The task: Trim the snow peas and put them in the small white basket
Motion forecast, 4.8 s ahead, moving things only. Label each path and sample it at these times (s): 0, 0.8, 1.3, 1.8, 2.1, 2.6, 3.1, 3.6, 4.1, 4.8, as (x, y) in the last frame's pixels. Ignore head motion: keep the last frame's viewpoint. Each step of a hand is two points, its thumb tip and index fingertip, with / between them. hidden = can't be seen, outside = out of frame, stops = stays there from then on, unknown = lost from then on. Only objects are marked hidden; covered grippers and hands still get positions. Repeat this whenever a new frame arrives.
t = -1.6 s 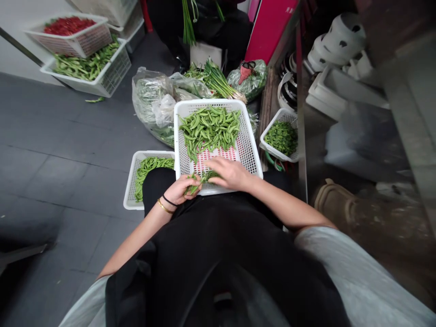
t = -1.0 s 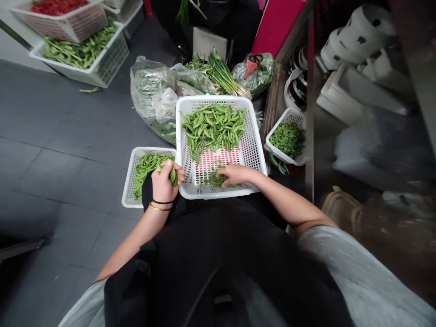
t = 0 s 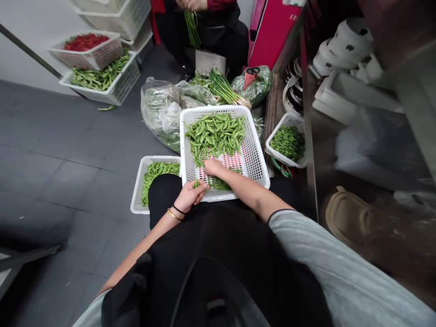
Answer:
handful of snow peas: (196, 185) (202, 191) (201, 193) (172, 176) (181, 182) (191, 176) (192, 183) (197, 190) (199, 191) (186, 172)
left hand: (209, 183)/(207, 187) (212, 184)/(207, 187) (213, 190)/(213, 194) (173, 167)/(179, 170) (190, 175)/(189, 180) (206, 175)/(201, 181) (205, 183)/(201, 188) (211, 191)/(213, 187) (215, 197)/(211, 198) (192, 165)/(192, 171)
right hand: (204, 167)/(205, 165) (209, 192)/(211, 194) (216, 187)/(217, 185) (217, 184)/(224, 183) (205, 157)/(202, 155) (208, 175)/(205, 167) (211, 190)/(215, 189) (230, 173)/(232, 178) (212, 191)/(216, 196) (201, 173)/(205, 179)

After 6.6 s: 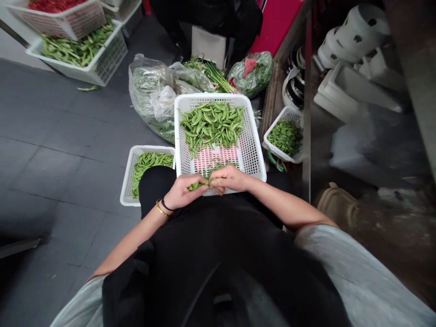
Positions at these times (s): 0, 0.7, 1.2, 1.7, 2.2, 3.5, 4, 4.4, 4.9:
handful of snow peas: (196, 185) (176, 175) (189, 182) (192, 190) (180, 177) (196, 192) (177, 176) (183, 184) (191, 191)
green snow pea pod: hidden (212, 148) (201, 186) (199, 194) (191, 182) hidden hidden hidden hidden
green snow pea pod: hidden hidden hidden hidden hidden (206, 204) (198, 178) (203, 190) hidden
left hand: (211, 191)/(205, 189) (191, 169)/(187, 172) (203, 178)/(203, 176) (205, 187)/(207, 185) (189, 172)/(189, 171) (212, 191)/(209, 190) (194, 172)/(189, 172) (201, 187)/(200, 181) (206, 202)/(204, 201)
right hand: (209, 184)/(210, 190) (213, 154)/(215, 154) (205, 192)/(210, 194) (220, 180)/(220, 171) (216, 177)/(216, 184) (209, 186)/(212, 188) (228, 167)/(229, 165) (213, 191)/(218, 192) (205, 195)/(210, 200)

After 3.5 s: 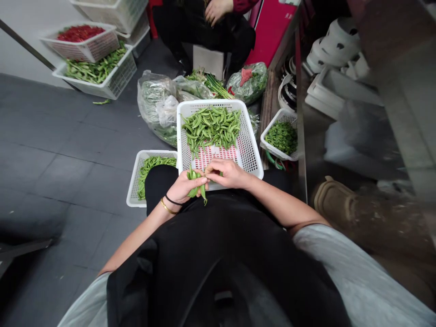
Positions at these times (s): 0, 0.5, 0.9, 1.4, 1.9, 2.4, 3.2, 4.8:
handful of snow peas: (194, 182) (178, 168) (183, 175) (190, 180) (167, 162) (182, 171) (193, 172) hidden
green snow pea pod: (204, 193) (197, 169) (202, 182) hidden hidden hidden hidden hidden
left hand: (208, 180)/(207, 180) (192, 164)/(188, 165) (199, 178)/(199, 173) (204, 189)/(201, 190) (168, 153)/(172, 153) (193, 167)/(190, 167) (205, 167)/(202, 166) unknown
right hand: (206, 176)/(209, 178) (223, 160)/(225, 159) (211, 182)/(215, 184) (202, 182)/(207, 189) (208, 167)/(217, 166) (208, 155)/(208, 158) (210, 166)/(209, 164) (202, 151)/(207, 151)

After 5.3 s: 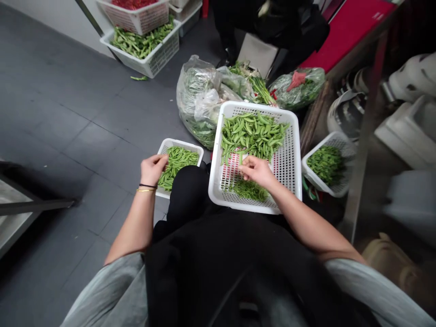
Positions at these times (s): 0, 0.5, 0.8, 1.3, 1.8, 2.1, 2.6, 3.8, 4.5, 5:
green snow pea pod: (241, 159) (249, 198) (249, 204) (247, 176) (246, 181) (221, 168) (222, 182) hidden hidden hidden
green snow pea pod: hidden hidden hidden hidden hidden hidden (236, 162) (249, 185) hidden hidden
green snow pea pod: hidden hidden hidden hidden hidden hidden hidden hidden (241, 178) (252, 204)
right hand: (237, 168)/(241, 169) (261, 189)/(261, 192) (256, 194)/(258, 194) (270, 181)/(270, 180) (254, 182)/(250, 184) (246, 179)/(246, 174) (242, 164)/(243, 168) (254, 182)/(254, 186) (241, 188)/(245, 187) (257, 185)/(254, 186)

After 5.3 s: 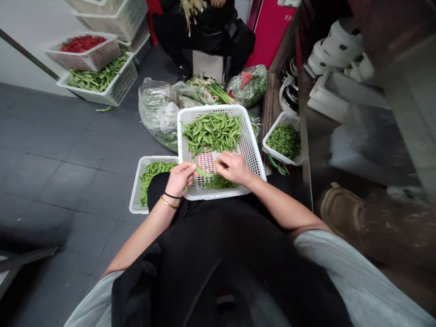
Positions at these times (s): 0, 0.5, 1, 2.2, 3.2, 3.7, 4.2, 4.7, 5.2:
green snow pea pod: hidden hidden hidden (202, 167) (199, 185) (199, 183) hidden hidden hidden
handful of snow peas: hidden hidden hidden (177, 178) (192, 177) (194, 185) (170, 171) (183, 172) (188, 166)
left hand: (198, 166)/(196, 170) (199, 173)/(198, 169) (202, 170)/(201, 173) (187, 168)/(188, 166) (203, 179)/(203, 182) (208, 188)/(206, 186) (170, 161)/(174, 163) (194, 165)/(194, 167) (200, 163)/(196, 164)
right hand: (219, 163)/(219, 167) (209, 176)/(212, 179) (203, 168)/(204, 172) (200, 167)/(204, 170) (219, 166)/(220, 172) (206, 180)/(209, 183) (203, 154)/(205, 153) (204, 161)/(207, 165) (205, 162)/(205, 164)

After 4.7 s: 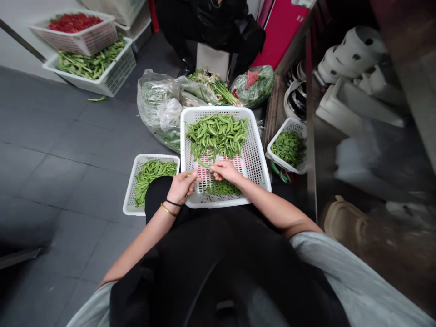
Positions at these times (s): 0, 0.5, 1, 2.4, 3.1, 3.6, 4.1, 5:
green snow pea pod: (204, 164) (205, 171) (209, 185) (207, 180) hidden hidden hidden hidden
handful of snow peas: (188, 180) (194, 174) (198, 191) (193, 179) (183, 181) hidden hidden hidden
left hand: (200, 173)/(199, 174) (208, 172)/(202, 172) (211, 181)/(210, 182) (206, 178)/(200, 178) (187, 165)/(188, 169) (143, 175)/(141, 176) (144, 178)/(146, 177) (215, 183)/(214, 179)
right hand: (209, 166)/(212, 171) (213, 171)/(211, 171) (210, 170)/(213, 174) (219, 182)/(218, 177) (217, 175)/(217, 178) (207, 178)/(207, 177) (205, 188)/(204, 181) (226, 175)/(226, 174)

